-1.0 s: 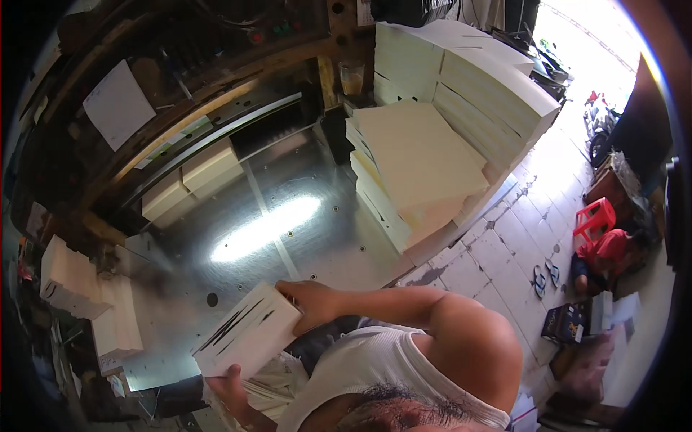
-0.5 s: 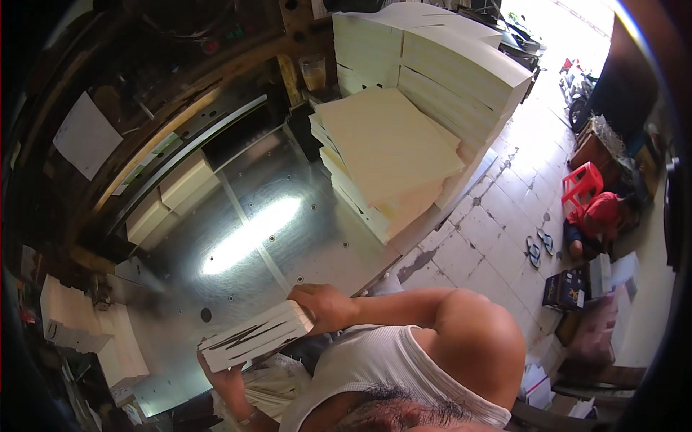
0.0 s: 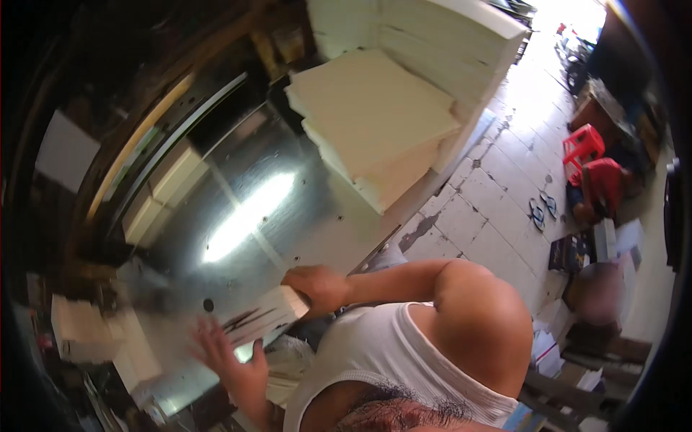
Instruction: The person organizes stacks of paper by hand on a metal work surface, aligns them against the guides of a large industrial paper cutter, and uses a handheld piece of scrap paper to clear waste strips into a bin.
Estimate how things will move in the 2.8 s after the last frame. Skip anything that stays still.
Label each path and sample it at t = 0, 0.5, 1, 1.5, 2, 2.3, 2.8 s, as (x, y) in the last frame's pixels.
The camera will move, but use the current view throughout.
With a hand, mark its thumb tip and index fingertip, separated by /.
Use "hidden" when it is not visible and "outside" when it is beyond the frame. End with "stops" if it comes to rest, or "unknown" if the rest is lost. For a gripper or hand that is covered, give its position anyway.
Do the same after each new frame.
thin cream paper bundle: hidden hidden hidden hidden hidden (245, 292) (240, 240)
left hand: (257, 340)/(213, 319) (289, 328)/(253, 298) (290, 326)/(267, 312) (292, 323)/(271, 319) (295, 324)/(274, 326) (295, 318)/(273, 320) (285, 321)/(266, 310)
right hand: (302, 316)/(285, 287) (280, 287)/(276, 282) (281, 299)/(266, 290) (259, 243)/(243, 233) (282, 283)/(258, 269) (276, 281)/(252, 273) (250, 200)/(234, 186)

